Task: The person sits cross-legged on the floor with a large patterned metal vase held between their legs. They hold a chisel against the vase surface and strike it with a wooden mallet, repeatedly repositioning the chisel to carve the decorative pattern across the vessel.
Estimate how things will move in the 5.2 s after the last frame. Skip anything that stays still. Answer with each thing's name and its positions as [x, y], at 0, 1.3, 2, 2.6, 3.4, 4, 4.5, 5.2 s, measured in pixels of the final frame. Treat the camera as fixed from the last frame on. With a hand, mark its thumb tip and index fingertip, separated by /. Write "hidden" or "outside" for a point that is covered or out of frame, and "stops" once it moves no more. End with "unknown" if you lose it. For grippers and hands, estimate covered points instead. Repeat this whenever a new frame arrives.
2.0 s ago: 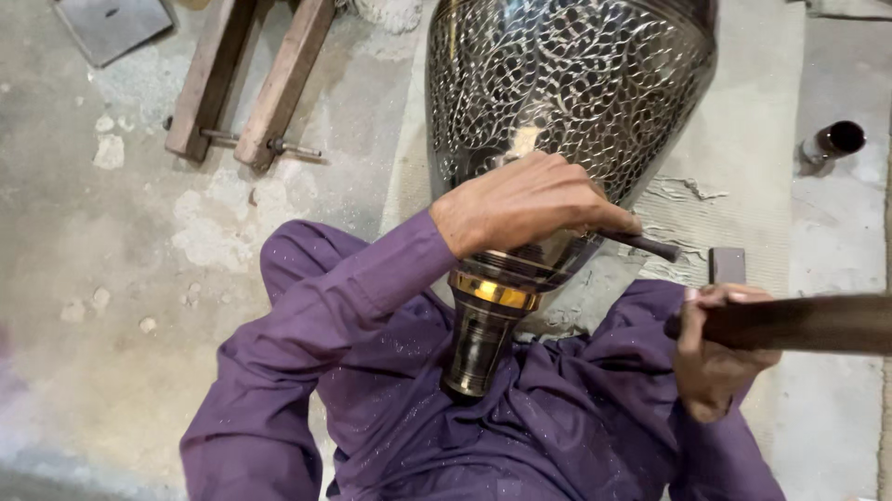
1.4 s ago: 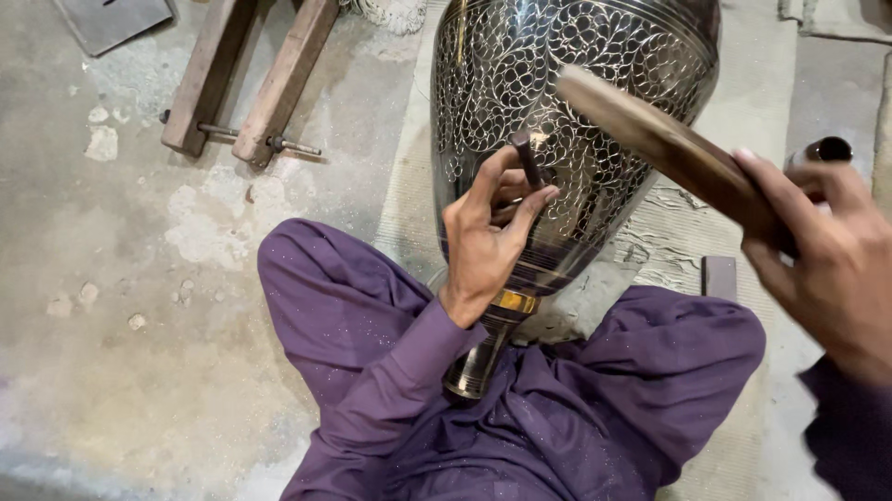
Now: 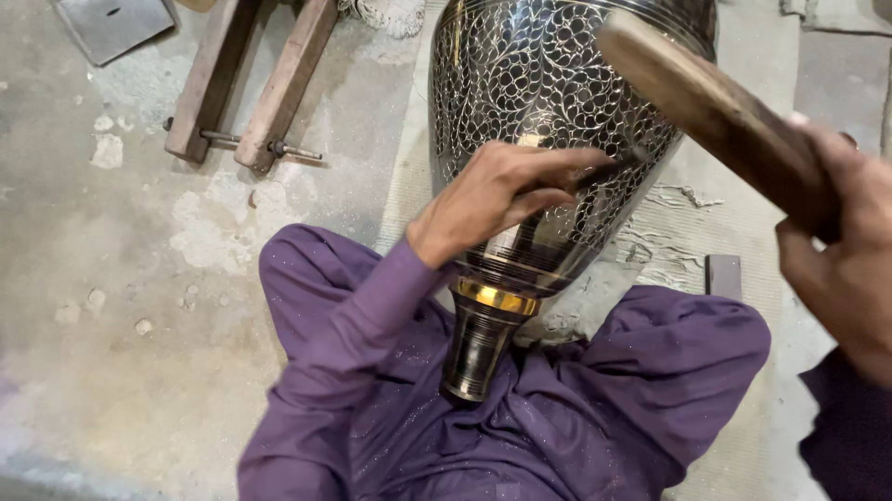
dark metal chisel: [602, 173] [612, 191] [554, 166] [530, 187] [527, 170] [573, 165] [612, 180] [624, 224]
wooden mallet stick: [728, 125] [771, 243] [750, 62] [626, 143] [570, 80] [734, 122] [726, 151] [724, 244]
left hand: [573, 197]/[606, 157] [569, 212]/[613, 176] [553, 198]/[551, 149] [544, 203]/[524, 165] [547, 191]/[525, 152] [557, 196]/[571, 145] [571, 205]/[621, 164] [582, 214]/[631, 201]
right hand: [789, 206]/[794, 121] [747, 247]/[780, 201] [783, 142]/[763, 55] [785, 139]/[703, 81] [733, 110]/[654, 43] [773, 163]/[759, 92] [753, 251]/[788, 179] [718, 290]/[763, 269]

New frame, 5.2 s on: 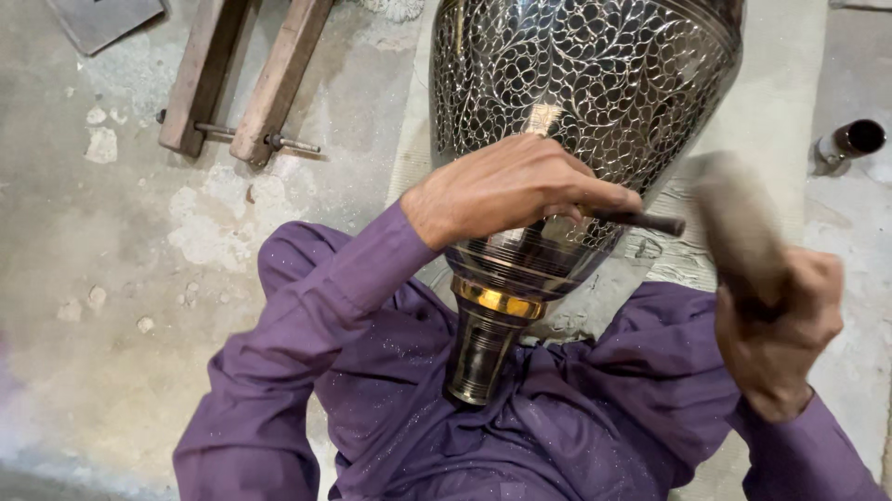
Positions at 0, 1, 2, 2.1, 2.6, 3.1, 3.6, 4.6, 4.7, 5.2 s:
dark metal chisel: [634, 218] [588, 159] [540, 178] [538, 177] [544, 150] [540, 158] [581, 149] [641, 195] [640, 200] [646, 227]
wooden mallet stick: [739, 237] [660, 86] [594, 117] [592, 55] [664, 69] [652, 21] [825, 42] [843, 183] [836, 282] [801, 296]
left hand: [590, 208]/[642, 195] [566, 195]/[579, 138] [559, 197]/[533, 156] [557, 198]/[534, 158] [560, 178]/[532, 130] [560, 179]/[534, 132] [573, 176]/[578, 124] [587, 212]/[649, 179] [590, 208]/[655, 183] [596, 207]/[646, 205]
right hand: [731, 284]/[779, 263] [767, 138]/[773, 58] [734, 129]/[685, 42] [733, 137]/[688, 43] [828, 99]/[751, 11] [771, 67]/outside [816, 138]/[791, 52] [782, 258]/[817, 224] [773, 273]/[805, 247] [757, 276]/[806, 264]

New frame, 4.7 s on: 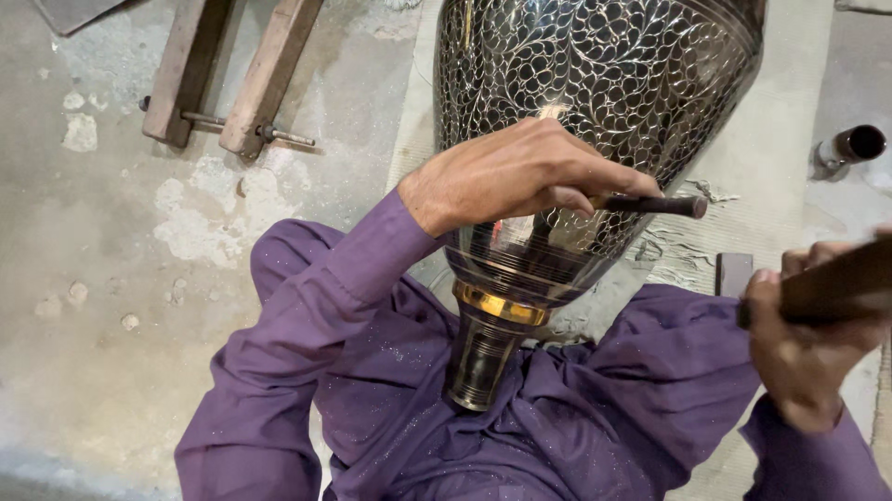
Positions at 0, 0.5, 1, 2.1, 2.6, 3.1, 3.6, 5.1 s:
dark metal chisel: [644, 205] [648, 232] [629, 183] [557, 159] [545, 166] [552, 141] [553, 148] [623, 169]
wooden mallet stick: [829, 288] [796, 302] [744, 167] [650, 84] [625, 100] [699, 57] [621, 67] [749, 155]
left hand: [593, 210]/[660, 188] [599, 209]/[649, 210] [586, 201]/[636, 166] [566, 187]/[548, 131] [560, 193]/[537, 143] [563, 171]/[544, 120] [570, 171]/[549, 123] [581, 190]/[640, 149]
right hand: [769, 277]/[801, 253] [753, 280]/[803, 271] [791, 241]/[820, 211] [807, 105]/[784, 34] [803, 96]/[729, 20] [848, 104]/outside [813, 109]/[777, 19] [736, 255]/[789, 203]

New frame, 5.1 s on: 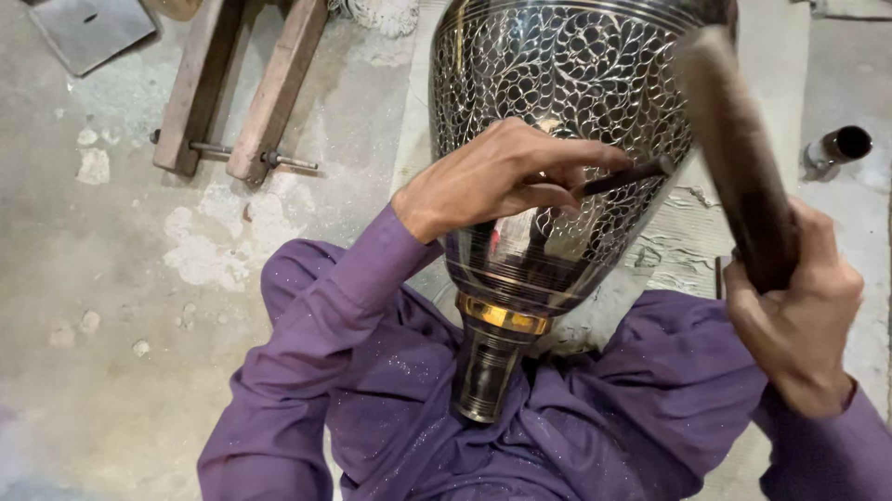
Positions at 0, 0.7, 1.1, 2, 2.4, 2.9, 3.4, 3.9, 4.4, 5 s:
dark metal chisel: [616, 180] [634, 231] [640, 235] [577, 151] [568, 150] [550, 154] [564, 146] [578, 146] [637, 170] [646, 231]
wooden mallet stick: [739, 160] [766, 252] [802, 313] [718, 65] [732, 97] [770, 45] [775, 33] [714, 50] [867, 240] [740, 247]
left hand: [578, 201]/[631, 159] [579, 203]/[648, 211] [587, 211]/[647, 210] [563, 179]/[575, 130] [561, 184]/[567, 131] [562, 181]/[551, 131] [570, 180]/[560, 121] [573, 177]/[577, 124] [593, 199]/[639, 151] [599, 213]/[653, 210]
right hand: [734, 258]/[782, 205] [736, 307]/[778, 300] [733, 302]/[768, 283] [812, 152]/[808, 119] [791, 128]/[785, 85] [799, 126]/[796, 66] [814, 120]/[775, 40] [811, 114]/[791, 51] [812, 245]/[825, 218] [729, 293]/[771, 285]

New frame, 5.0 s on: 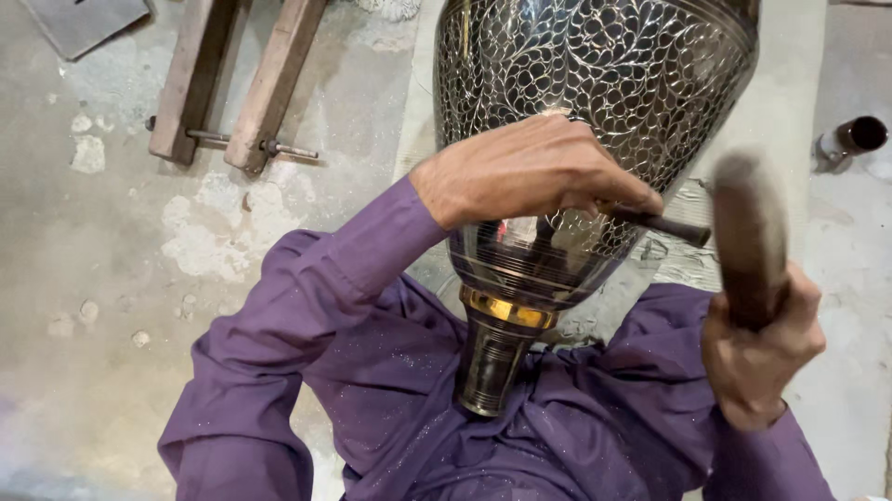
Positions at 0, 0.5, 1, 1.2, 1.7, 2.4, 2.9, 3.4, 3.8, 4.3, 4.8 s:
dark metal chisel: [655, 223] [665, 220] [665, 219] [660, 197] [638, 157] [607, 142] [583, 124] [568, 136] [589, 128] [648, 154] [662, 176]
wooden mallet stick: [750, 239] [824, 337] [822, 340] [846, 283] [879, 141] [727, 105] [764, 62] [654, 63] [864, 53] [857, 245] [777, 172]
left hand: [607, 204]/[663, 201] [616, 193]/[677, 193] [613, 205]/[674, 196] [604, 197]/[664, 173] [594, 185]/[639, 132] [577, 175]/[605, 118] [581, 150]/[584, 101] [579, 159]/[567, 107] [582, 156]/[591, 105] [604, 190]/[650, 131] [610, 198]/[668, 157]
right hand: [736, 286]/[780, 278] [732, 307]/[783, 298] [733, 301]/[772, 300] [764, 289]/[794, 282] [827, 249]/[833, 234] [841, 206]/[833, 161] [819, 156]/[852, 67] [827, 113]/[831, 20] [832, 117]/[824, 26] [808, 245]/[820, 229] [800, 282]/[820, 264]

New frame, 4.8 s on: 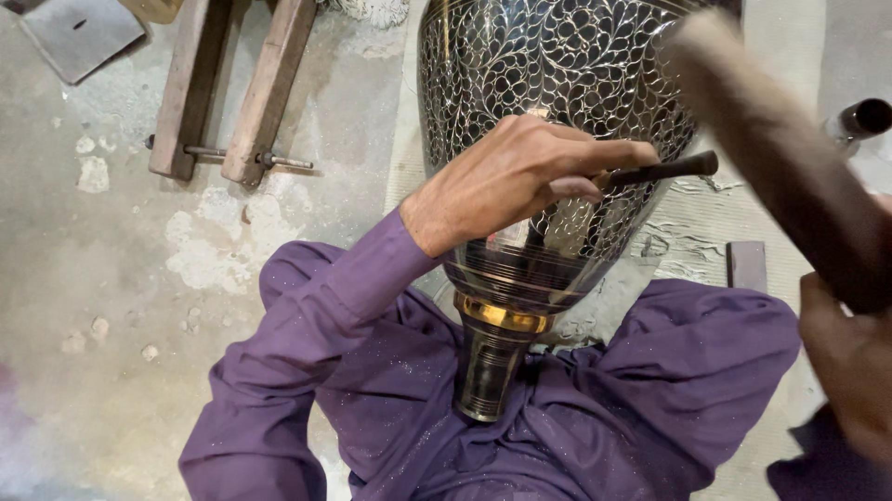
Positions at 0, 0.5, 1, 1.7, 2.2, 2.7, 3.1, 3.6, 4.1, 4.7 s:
dark metal chisel: [655, 171] [655, 224] [671, 201] [663, 226] [663, 186] [649, 167] [577, 125] [556, 136] [540, 143] [539, 143]
wooden mallet stick: [780, 160] [814, 273] [810, 273] [794, 279] [833, 248] [851, 222] [846, 132] [889, 4] [765, 10] [598, 45]
left hand: [604, 196]/[659, 152] [612, 200]/[672, 196] [613, 197]/[684, 178] [624, 214]/[677, 200] [614, 188]/[679, 160] [599, 186]/[658, 139] [575, 150]/[581, 97] [568, 165]/[553, 104] [561, 165]/[540, 120] [566, 163]/[537, 119]
right hand: [808, 273]/[828, 254] [737, 300]/[788, 286] [710, 312]/[781, 297] [697, 315]/[745, 314] [738, 302]/[784, 291] [763, 287]/[818, 267] [788, 257]/[842, 217] [816, 133]/[831, 46] [785, 82]/[764, 18] [831, 73]/[759, 8]

